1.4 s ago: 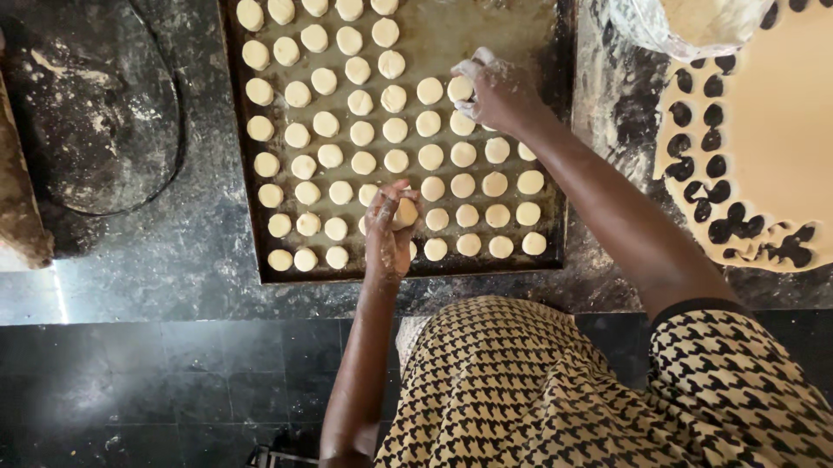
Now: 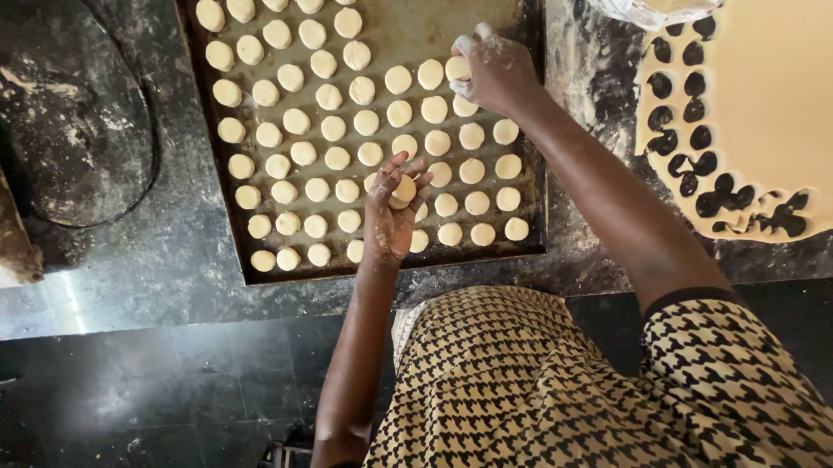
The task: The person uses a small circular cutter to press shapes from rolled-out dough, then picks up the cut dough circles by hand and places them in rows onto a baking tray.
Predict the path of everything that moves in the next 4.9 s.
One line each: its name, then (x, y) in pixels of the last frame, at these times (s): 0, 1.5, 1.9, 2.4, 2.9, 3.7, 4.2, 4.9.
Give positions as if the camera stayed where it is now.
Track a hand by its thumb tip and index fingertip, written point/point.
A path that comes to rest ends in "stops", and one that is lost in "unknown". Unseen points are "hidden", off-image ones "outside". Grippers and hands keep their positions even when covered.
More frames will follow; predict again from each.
small metal circular cutter: hidden hidden hidden hidden hidden (573, 214) (676, 255) outside
pale dough circle: (458, 69) (468, 93) stops
pale dough circle: (402, 190) (492, 66) (513, 83) stops
pale dough circle: hidden (400, 191) (408, 157) (415, 60) (410, 52) (409, 81) stops
left hand: (394, 175)/(403, 157) (380, 167)/(404, 147) (347, 164)/(385, 129) (322, 191)/(363, 151) (318, 192)/(358, 154) (438, 173)/(467, 149) (616, 198)/(646, 177) outside
right hand: (455, 86)/(462, 50) (469, 95)/(478, 61) (416, 175)/(407, 129) (420, 75)/(411, 28) (415, 66)/(407, 35) (597, 187)/(575, 190) (671, 259)/(679, 245) outside

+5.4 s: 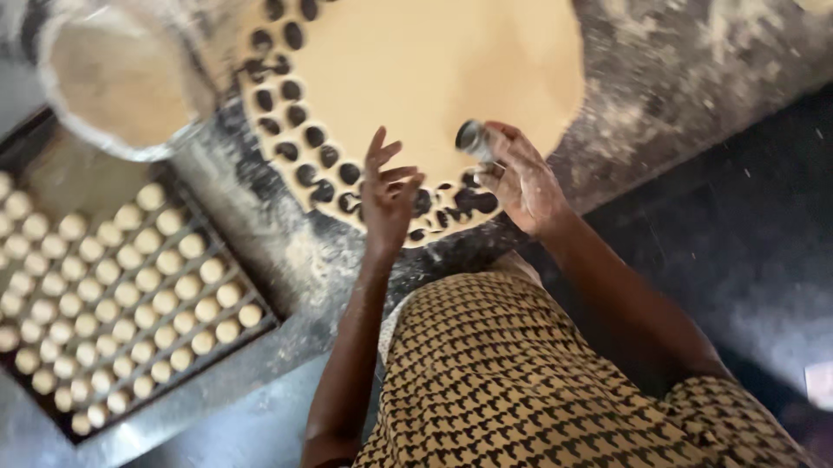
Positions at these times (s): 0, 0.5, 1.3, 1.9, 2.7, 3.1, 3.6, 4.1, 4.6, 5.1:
small metal circular cutter: (475, 139) (213, 97) (212, 7) (332, 94) (482, 202) (469, 195) (515, 185) (522, 219) (513, 214) (511, 211)
left hand: (417, 176)/(387, 140) (307, 249)/(272, 231) (256, 249)/(232, 232) (278, 206)/(255, 181) (398, 195)/(385, 170) (395, 195)/(380, 169) (465, 211)/(461, 187) (440, 175)/(448, 163) (477, 208)/(475, 183) (475, 203)/(481, 184)
right hand: (504, 144)/(489, 132) (231, 112)/(210, 71) (243, 27)/(234, 3) (350, 240)/(332, 225) (485, 209)/(489, 190) (471, 203)/(467, 186) (528, 191)/(528, 168) (536, 194)/(526, 198) (501, 217)/(513, 200) (499, 223)/(518, 194)

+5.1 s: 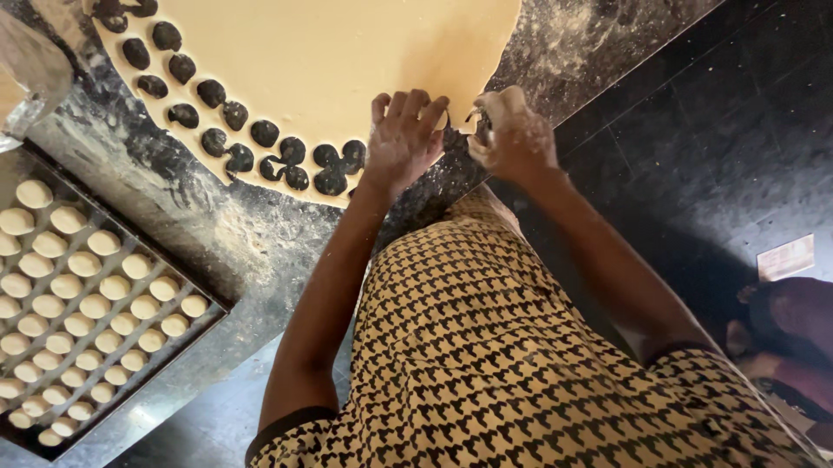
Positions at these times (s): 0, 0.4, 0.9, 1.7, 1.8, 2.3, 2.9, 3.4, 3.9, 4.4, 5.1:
small metal circular cutter: (482, 126) (484, 117) (485, 138) (429, 122) (432, 135) (453, 107) hidden hidden hidden hidden hidden
pale dough circle: (440, 120) (417, 128) (385, 141) (321, 189) (327, 188) (351, 178) (364, 172) (358, 181) (360, 170) (339, 202) (313, 245)
pale dough circle: hidden hidden hidden hidden hidden (401, 136) (421, 137) (435, 138) (434, 130) (445, 145) (328, 199)
left hand: (436, 126)/(440, 100) (431, 129)/(437, 127) (378, 148)/(367, 127) (279, 165)/(306, 173) (284, 164)/(310, 165) (325, 151)/(347, 148) (357, 147)/(366, 143) (357, 153)/(363, 148) (356, 143)/(363, 138) (353, 150)/(361, 143) (310, 254)/(319, 243)
right hand: (470, 144)/(486, 103) (469, 132)/(483, 96) (481, 91)/(473, 96) (448, 145)/(439, 113) (432, 138)/(421, 124) (466, 113)/(457, 83) (429, 154)/(418, 154) (452, 161)/(449, 154) (435, 132)/(445, 114) (455, 139)/(444, 123) (345, 195)/(336, 175)

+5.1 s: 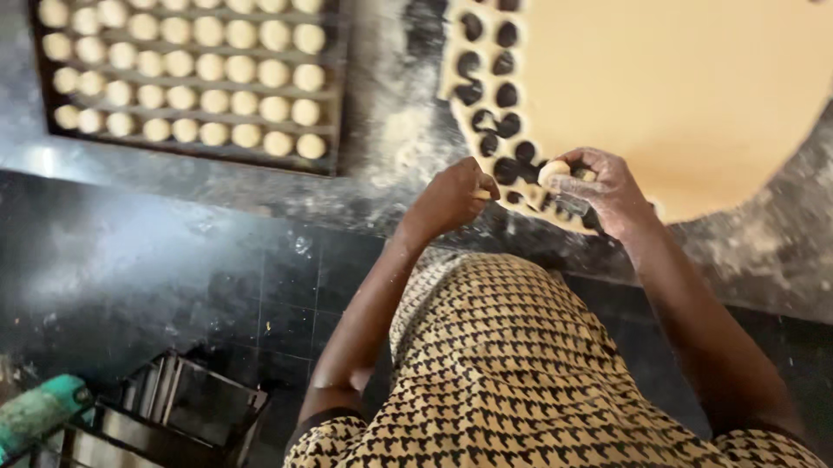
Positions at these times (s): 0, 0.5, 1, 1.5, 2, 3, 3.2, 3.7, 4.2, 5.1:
small metal circular cutter: hidden (389, 114) hidden hidden hidden hidden hidden outside (457, 141) (570, 143)
pale dough circle: (483, 194) (289, 136) outside outside outside outside stops
pale dough circle: (554, 173) (355, 103) outside outside outside outside outside outside stops
left hand: (481, 198)/(494, 197) (303, 137)/(304, 118) outside outside outside outside outside outside (437, 95)/(451, 66) (540, 126)/(545, 119)
right hand: (555, 182)/(554, 165) (359, 116)/(362, 98) outside outside outside outside outside outside (438, 154)/(452, 126) (593, 152)/(574, 132)

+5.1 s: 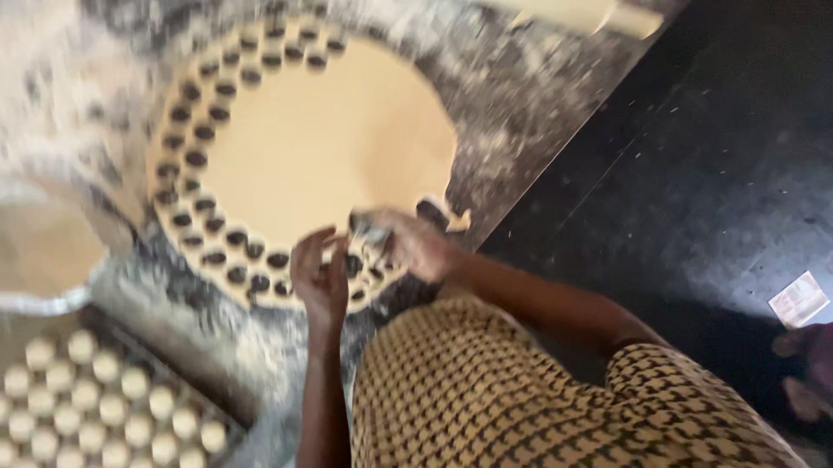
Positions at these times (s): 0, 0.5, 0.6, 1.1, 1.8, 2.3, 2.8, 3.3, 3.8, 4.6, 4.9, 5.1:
small metal circular cutter: (368, 227) (443, 181) (444, 188) (441, 197) (402, 225) (440, 165) (452, 164) (452, 150) (439, 166) (412, 184) (454, 139) (445, 129)
stack of dough circles: hidden hidden hidden hidden (391, 232) (347, 253) (372, 238) (386, 231) (360, 245) (379, 239) (368, 242) (373, 242)
left hand: (340, 244)/(337, 238) (344, 244)/(338, 233) (348, 245)/(340, 233) (362, 243)/(346, 228) (374, 210)/(396, 210) (326, 225)/(340, 235) (363, 214)/(374, 213) (367, 210)/(375, 214) (343, 233)/(351, 223) (358, 213)/(371, 222) (339, 225)/(368, 226) (348, 230)/(364, 224)
right hand: (383, 217)/(364, 218) (452, 186)/(446, 164) (450, 198)/(446, 173) (435, 203)/(430, 189) (410, 230)/(410, 214) (445, 174)/(443, 160) (463, 161)/(461, 143) (451, 155)/(453, 144) (434, 171)/(430, 155) (417, 196)/(410, 184) (455, 136)/(462, 116) (446, 136)/(446, 121)

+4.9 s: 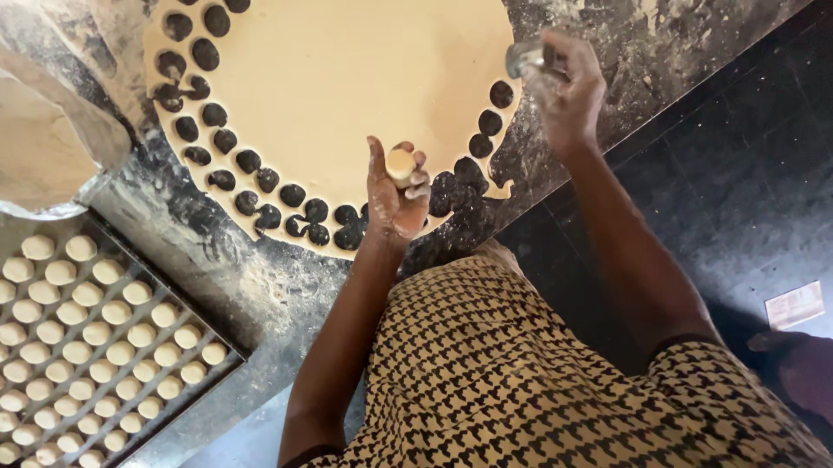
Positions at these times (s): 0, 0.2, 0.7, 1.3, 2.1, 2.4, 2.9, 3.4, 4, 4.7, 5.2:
small metal circular cutter: (528, 60) (520, 44) (540, 45) (532, 22) (498, 65) (543, 22) (502, 8) (460, 89) outside (433, 87) (476, 60)
stack of dough circles: (401, 165) (405, 166) (404, 151) (398, 150) (420, 133) (411, 143) (400, 140) (429, 127) (391, 139) (404, 130) (407, 131)
left hand: (371, 138)/(404, 147) (380, 147)/(399, 143) (398, 138)/(404, 123) (365, 132)/(400, 126) (402, 111)/(422, 97) (385, 121)/(414, 110) (389, 134)/(390, 112) (409, 114)/(426, 89) (377, 140)/(382, 107) (384, 131)/(399, 98) (386, 133)/(403, 97)
right hand: (532, 56)/(548, 31) (518, 54)/(525, 33) (556, 44)/(564, 16) (536, 25)/outside (508, 68)/(485, 65) (552, 12)/outside (502, 19)/outside (465, 89)/(474, 55) (475, 7)/outside (442, 101)/(451, 58) (501, 89)/(502, 43)

